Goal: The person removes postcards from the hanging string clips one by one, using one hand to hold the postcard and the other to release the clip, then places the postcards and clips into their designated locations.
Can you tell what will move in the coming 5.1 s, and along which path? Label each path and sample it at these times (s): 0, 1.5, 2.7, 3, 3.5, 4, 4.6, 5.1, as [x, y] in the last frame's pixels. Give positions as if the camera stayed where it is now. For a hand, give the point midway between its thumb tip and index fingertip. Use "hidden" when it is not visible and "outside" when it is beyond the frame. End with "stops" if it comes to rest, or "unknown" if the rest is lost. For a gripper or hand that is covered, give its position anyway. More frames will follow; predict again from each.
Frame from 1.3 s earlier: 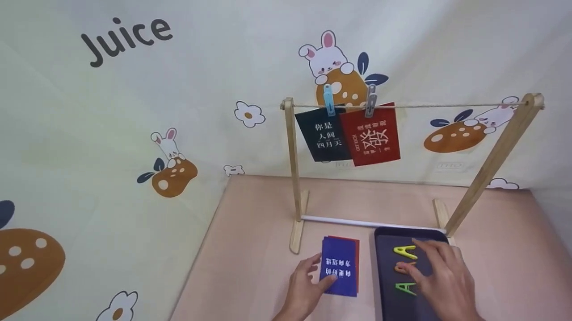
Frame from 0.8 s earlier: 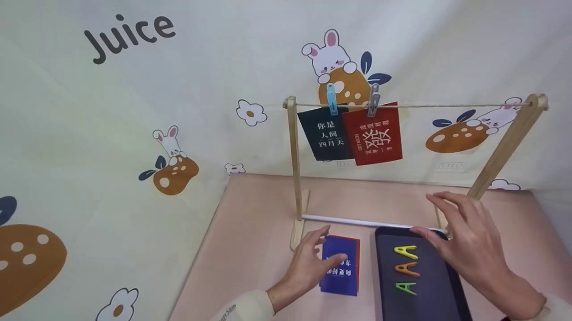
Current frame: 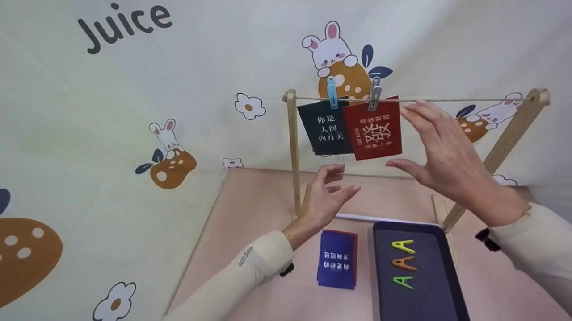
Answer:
red postcard with large white character: [374, 129] [373, 130] [370, 143] [367, 154] [358, 170] [360, 187] [336, 225] [339, 252]
gray clothespin: [374, 94] [374, 94] [384, 93] [390, 94] [409, 112] [408, 144] [406, 189] [421, 236]
left hand: [348, 178] [352, 155] [352, 169] [347, 179] [339, 195] [338, 212] [316, 247] [319, 272]
right hand: [392, 141] [369, 85] [381, 84] [392, 84] [413, 107] [415, 140] [417, 193] [426, 239]

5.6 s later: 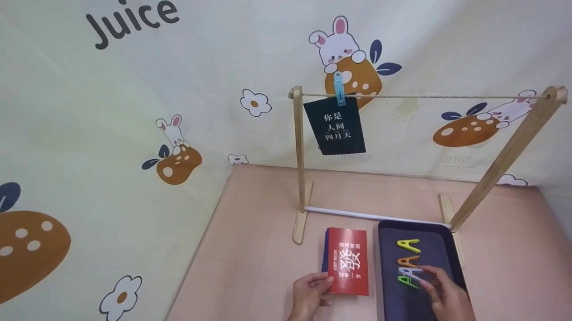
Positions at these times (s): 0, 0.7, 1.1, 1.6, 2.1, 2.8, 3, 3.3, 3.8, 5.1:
gray clothespin: [410, 274] [412, 294] [412, 294] stops
left hand: [328, 279] [325, 282] [322, 280] [322, 279] [321, 280] [317, 267] [315, 263] [318, 256] [312, 239] [311, 162]
right hand: [418, 277] [416, 298] [416, 300] [414, 299] [414, 301] [411, 292] [410, 286] [404, 277] [402, 262] [379, 135]

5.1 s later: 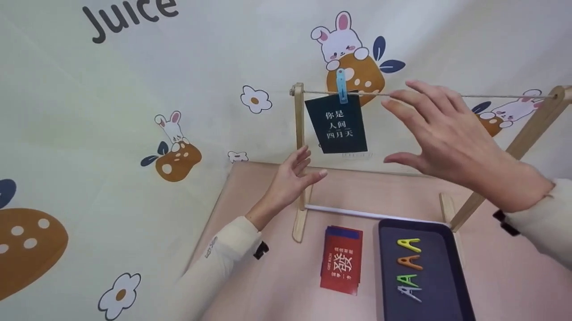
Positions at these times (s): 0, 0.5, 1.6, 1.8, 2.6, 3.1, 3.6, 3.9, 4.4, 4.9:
dark green postcard: [337, 124] [337, 124] [337, 126] [338, 129] [340, 134] [349, 151] [345, 182] [337, 197] [340, 229] [333, 252]
light blue clothespin: [341, 86] [341, 86] [341, 86] [341, 87] [347, 81] [367, 75] [375, 121] [367, 141] [379, 208] [394, 255]
left hand: [312, 160] [316, 152] [324, 147] [323, 151] [326, 158] [331, 175] [326, 203] [318, 216] [320, 245] [315, 265]
right hand: [383, 134] [362, 101] [329, 82] [330, 79] [338, 69] [366, 68] [377, 119] [377, 142] [390, 208] [401, 254]

